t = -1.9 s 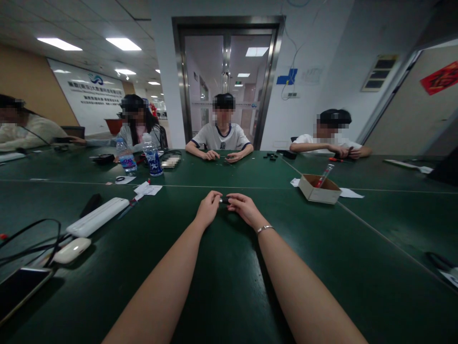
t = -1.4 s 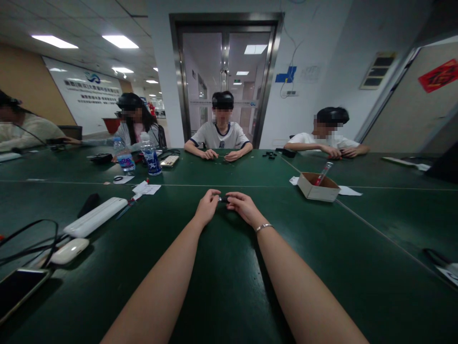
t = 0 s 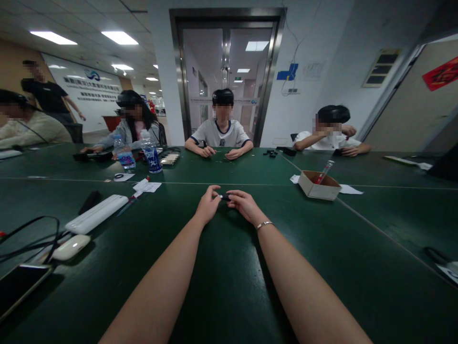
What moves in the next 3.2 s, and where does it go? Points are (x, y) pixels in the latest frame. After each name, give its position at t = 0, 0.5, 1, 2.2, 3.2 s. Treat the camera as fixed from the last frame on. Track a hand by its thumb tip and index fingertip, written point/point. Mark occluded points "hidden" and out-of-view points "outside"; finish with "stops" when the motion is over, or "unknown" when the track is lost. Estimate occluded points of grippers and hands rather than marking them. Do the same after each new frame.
left hand: (219, 196)/(220, 189) (218, 194)/(222, 191) (218, 195)/(222, 192) (218, 197)/(222, 192) (226, 196)/(222, 200)
right hand: (227, 197)/(227, 193) (227, 197)/(227, 194) (227, 197)/(227, 193) (227, 197)/(227, 193) (221, 206)/(221, 196)

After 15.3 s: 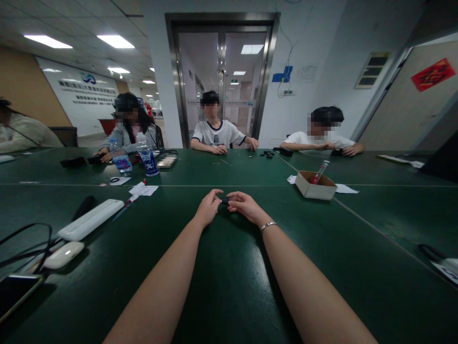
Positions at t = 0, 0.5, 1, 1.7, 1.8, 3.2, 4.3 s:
right hand: (227, 204)/(227, 196) (227, 203)/(227, 196) (227, 203)/(227, 196) (227, 203)/(228, 196) (227, 203)/(227, 196) (227, 203)/(228, 196) (220, 210)/(222, 206)

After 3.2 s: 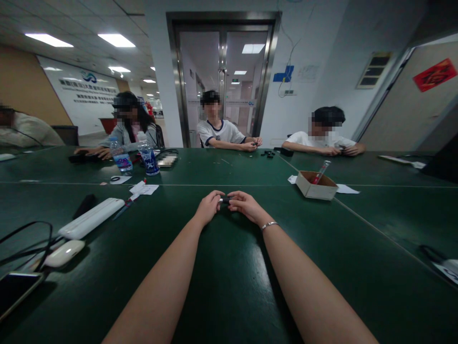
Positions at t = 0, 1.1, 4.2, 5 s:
right hand: (228, 203)/(228, 195) (220, 209)/(222, 206) (223, 214)/(223, 209) (222, 215)/(223, 206)

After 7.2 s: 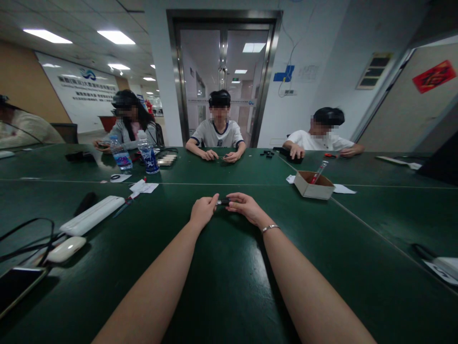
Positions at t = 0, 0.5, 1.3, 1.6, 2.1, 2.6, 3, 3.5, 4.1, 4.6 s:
left hand: (219, 194)/(215, 211) (219, 195)/(216, 208) (219, 198)/(218, 195) (219, 197)/(219, 196) (219, 198)/(221, 196) stops

